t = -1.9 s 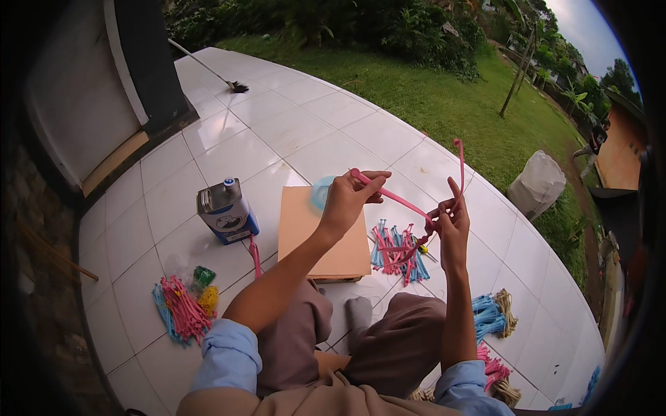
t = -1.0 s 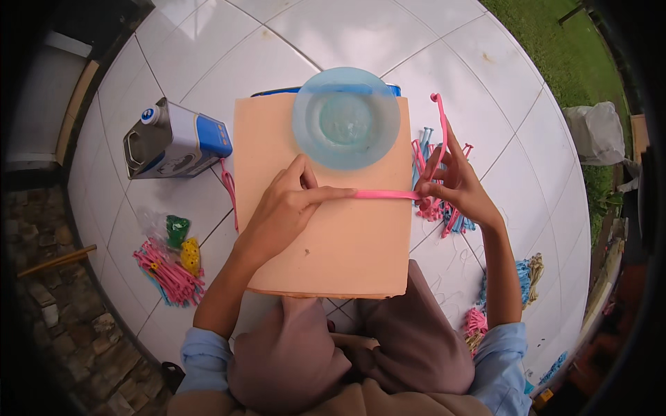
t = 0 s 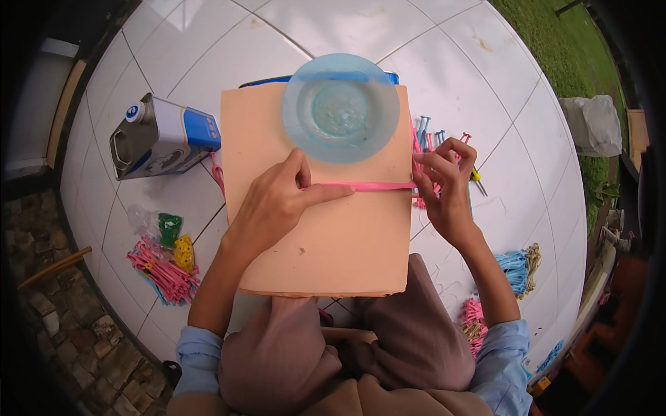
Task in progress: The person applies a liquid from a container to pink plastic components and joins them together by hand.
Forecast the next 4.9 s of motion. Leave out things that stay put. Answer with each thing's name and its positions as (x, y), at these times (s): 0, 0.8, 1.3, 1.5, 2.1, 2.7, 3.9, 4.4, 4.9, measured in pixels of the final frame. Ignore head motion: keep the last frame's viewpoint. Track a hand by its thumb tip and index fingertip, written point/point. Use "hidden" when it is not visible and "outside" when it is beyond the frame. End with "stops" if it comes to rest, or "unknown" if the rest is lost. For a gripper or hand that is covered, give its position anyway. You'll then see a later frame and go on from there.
pink plastic sandal strap pair: (410, 185) (407, 186) (407, 186) (407, 187) (407, 185) (407, 187) (408, 182) (505, 257) (46, 224)
left hand: (317, 199)/(343, 188) (313, 196)/(344, 189) (313, 197)/(345, 188) (313, 196)/(346, 188) (318, 202)/(348, 190) (326, 200)/(354, 188) (320, 201)/(347, 187) (190, 236)/(167, 196) unknown
right hand: (419, 171)/(422, 143) (410, 191)/(385, 188) (402, 197)/(384, 185) (412, 193)/(384, 186) (422, 170)/(388, 142) (367, 163)/(357, 119) (412, 165)/(428, 142) (532, 350)/(618, 235) (59, 290)/(207, 117)

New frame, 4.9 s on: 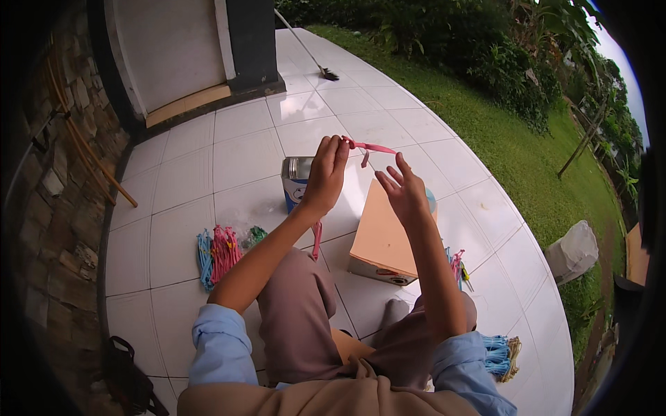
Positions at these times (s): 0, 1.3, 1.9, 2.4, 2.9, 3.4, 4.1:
pink plastic sandal strap pair: (368, 149) hidden (318, 237) stops
pink plastic sandal strap pair: hidden hidden hidden (453, 276) (496, 262) (518, 242) (506, 238)
left hand: (348, 145)/(347, 152) (328, 185)/(327, 185) (456, 277)/(454, 274) (447, 282)/(451, 273) (493, 256)/(493, 255) (493, 246)/(508, 207) (485, 234)/(473, 247)
right hand: (393, 159)/(407, 172) (347, 204)/(358, 196) (457, 289)/(465, 276) (452, 283)/(464, 277) (484, 270)/(508, 265) (506, 241)/(523, 215) (526, 237)/(535, 227)

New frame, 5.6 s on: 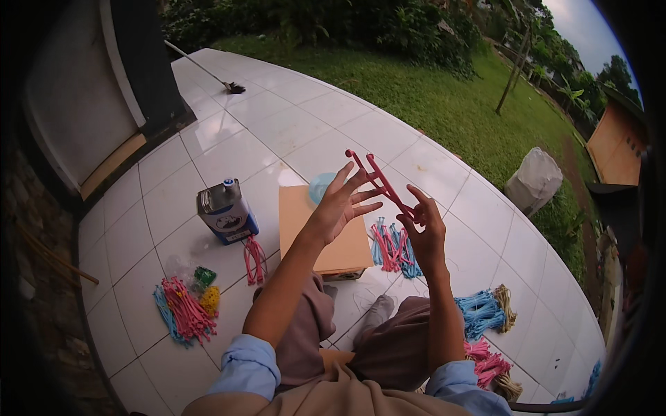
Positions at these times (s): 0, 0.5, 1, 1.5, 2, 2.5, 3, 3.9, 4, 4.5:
pink plastic sandal strap pair: (387, 190) (385, 197) (420, 215) (391, 222) (385, 221) (393, 219) (384, 222) (382, 187) (380, 196) (390, 213)
left hand: (361, 170)/(359, 163) (375, 177)/(384, 166) (367, 172)/(386, 175) (340, 220)/(341, 214) (339, 227)/(338, 218) (316, 193)/(317, 187) (367, 211)/(366, 201) (373, 187)/(392, 201) (373, 177)/(392, 186) (364, 196)/(356, 197)
right hand: (400, 218)/(409, 188) (403, 218)/(410, 198) (440, 198)/(431, 182) (403, 200)/(393, 190) (394, 205)/(383, 202) (396, 198)/(386, 193) (386, 222)/(379, 190) (397, 194)/(414, 157) (393, 208)/(414, 172) (405, 220)/(416, 197)

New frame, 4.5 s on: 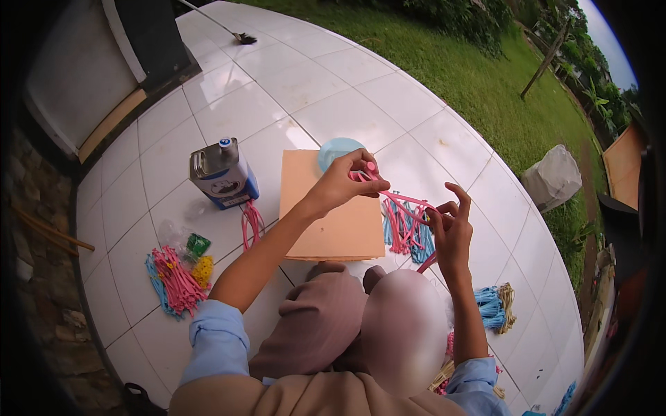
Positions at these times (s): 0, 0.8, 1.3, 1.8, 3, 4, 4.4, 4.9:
pink plastic sandal strap pair: (414, 203) (386, 199) (381, 196) (380, 196) (377, 197) (377, 195) (373, 196) (369, 195)
left hand: (387, 178)/(375, 177) (338, 207)/(350, 201) (327, 206)/(345, 194) (329, 211)/(347, 197) (334, 214)/(350, 198) (334, 206)/(354, 194) stops
right hand: (429, 211)/(447, 186) (392, 210)/(381, 185) (383, 206)/(384, 186) (383, 210)/(388, 193) (387, 211)/(366, 196) (364, 176)/(359, 163) (351, 180)/(351, 167) (380, 194)/(369, 190)

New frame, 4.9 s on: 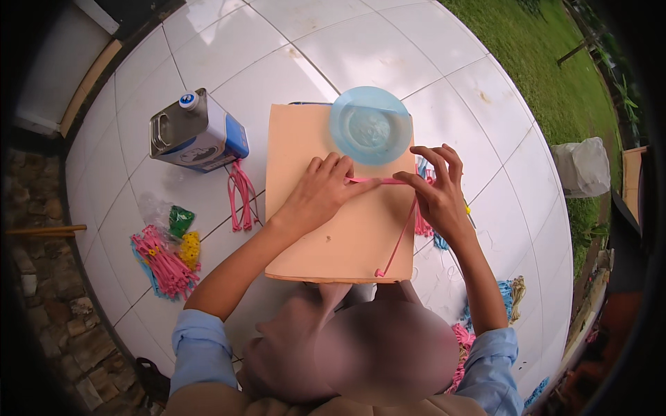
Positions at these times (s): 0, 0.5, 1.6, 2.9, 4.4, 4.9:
pink plastic sandal strap pair: (402, 182) (407, 182) (490, 306) (528, 295) (418, 194) (415, 194)
left hand: (348, 188)/(382, 179) (350, 189)/(384, 178) (504, 316)/(522, 339) (488, 230)/(484, 212) (341, 192)/(363, 185) (345, 197)/(366, 189)
right hand: (418, 180)/(403, 175) (424, 185)/(410, 179) (566, 242)/(569, 177) (569, 264)/(578, 207) (419, 173)/(433, 139) (421, 192)/(421, 163)

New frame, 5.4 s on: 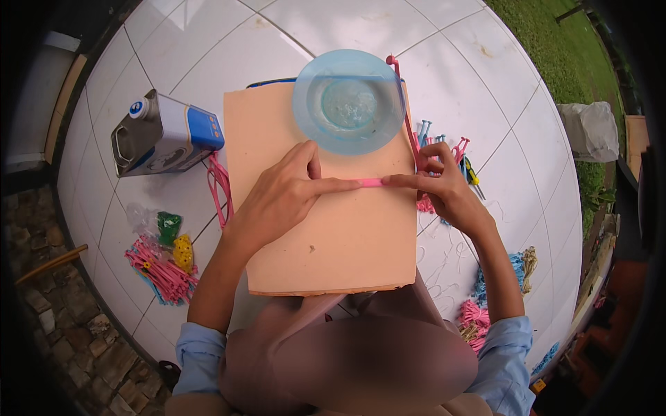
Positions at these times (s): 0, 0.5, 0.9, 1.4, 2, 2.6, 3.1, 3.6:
pink plastic sandal strap pair: (414, 177) (415, 177) (416, 181) (488, 375) hidden (197, 211) (204, 203) (160, 295)
left hand: (327, 193)/(354, 183) (326, 192)/(355, 182) (324, 182)/(322, 167) (354, 276)/(331, 253) (119, 396)/(104, 341) (193, 186)/(198, 185) (215, 174)/(205, 170) (362, 229)/(341, 175)
right hand: (427, 191)/(392, 179) (426, 187)/(397, 181) (423, 169)/(439, 141) (490, 256)/(536, 217) unknown

